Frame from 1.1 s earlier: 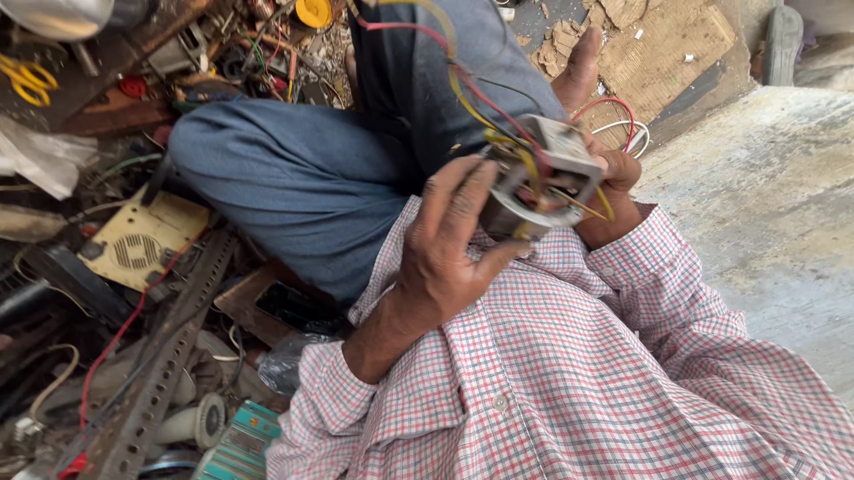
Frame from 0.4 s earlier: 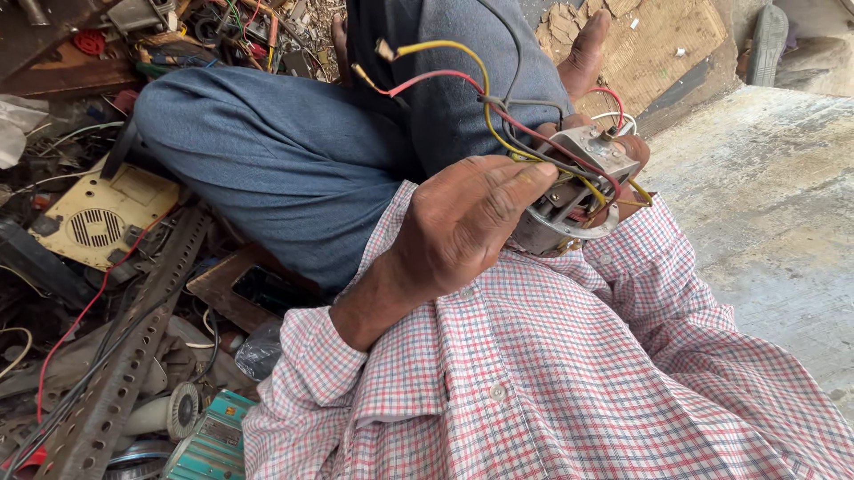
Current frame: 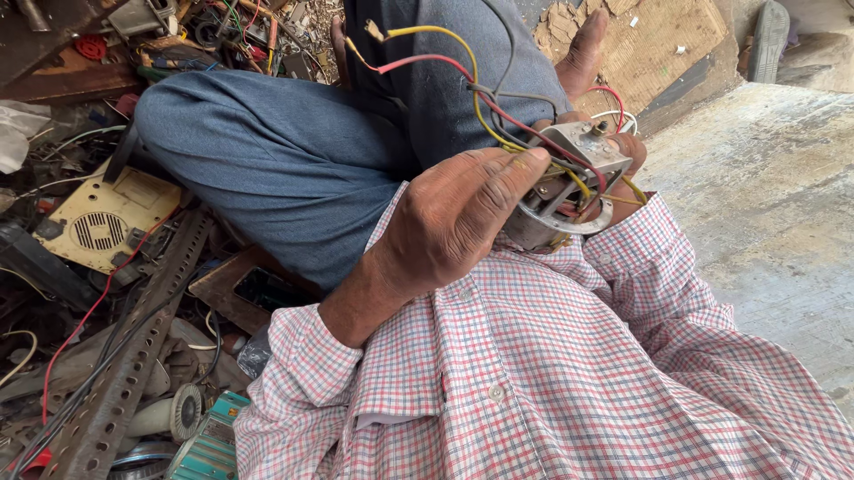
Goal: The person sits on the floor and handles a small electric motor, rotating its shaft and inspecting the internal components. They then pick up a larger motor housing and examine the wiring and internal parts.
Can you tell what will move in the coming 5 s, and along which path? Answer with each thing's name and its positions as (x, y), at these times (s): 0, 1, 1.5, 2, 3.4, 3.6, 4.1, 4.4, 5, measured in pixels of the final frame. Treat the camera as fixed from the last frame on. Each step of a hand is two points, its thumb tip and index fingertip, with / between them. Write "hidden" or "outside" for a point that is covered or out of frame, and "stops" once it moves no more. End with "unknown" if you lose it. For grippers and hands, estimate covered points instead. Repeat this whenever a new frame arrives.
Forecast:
small metal electric motor with colored wires: (567, 185) (546, 192) (544, 193) (543, 188) (530, 186) (529, 183) (545, 175) (520, 177) (510, 199)
left hand: (522, 189)/(539, 149) (494, 192)/(486, 147) (511, 213)/(511, 180) (483, 189)/(493, 151) (486, 201)/(490, 184) (484, 195)/(491, 177) (467, 182)/(463, 162) (454, 179)/(459, 155) (455, 180)/(455, 162)
right hand: (603, 159)/(558, 151) (598, 166)/(552, 155) (589, 167)/(551, 164) (592, 155)/(550, 154) (565, 143)/(522, 138) (565, 138)/(520, 143) (592, 123)/(533, 124) (566, 130)/(525, 127) (558, 156)/(511, 156)

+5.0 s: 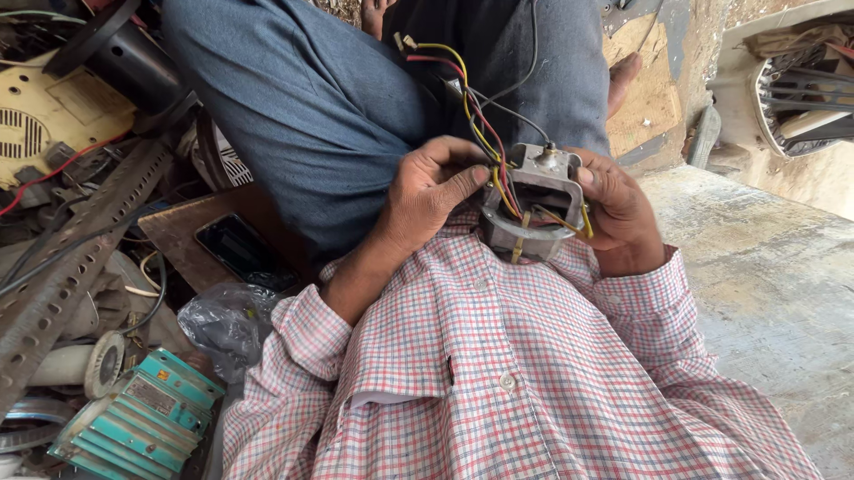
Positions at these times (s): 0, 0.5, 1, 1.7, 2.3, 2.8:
left hand: (486, 171)/(488, 155) (530, 247)/(496, 192) (522, 202)/(501, 190) (531, 244)/(507, 188) (518, 196)/(500, 195) (529, 234)/(503, 185)

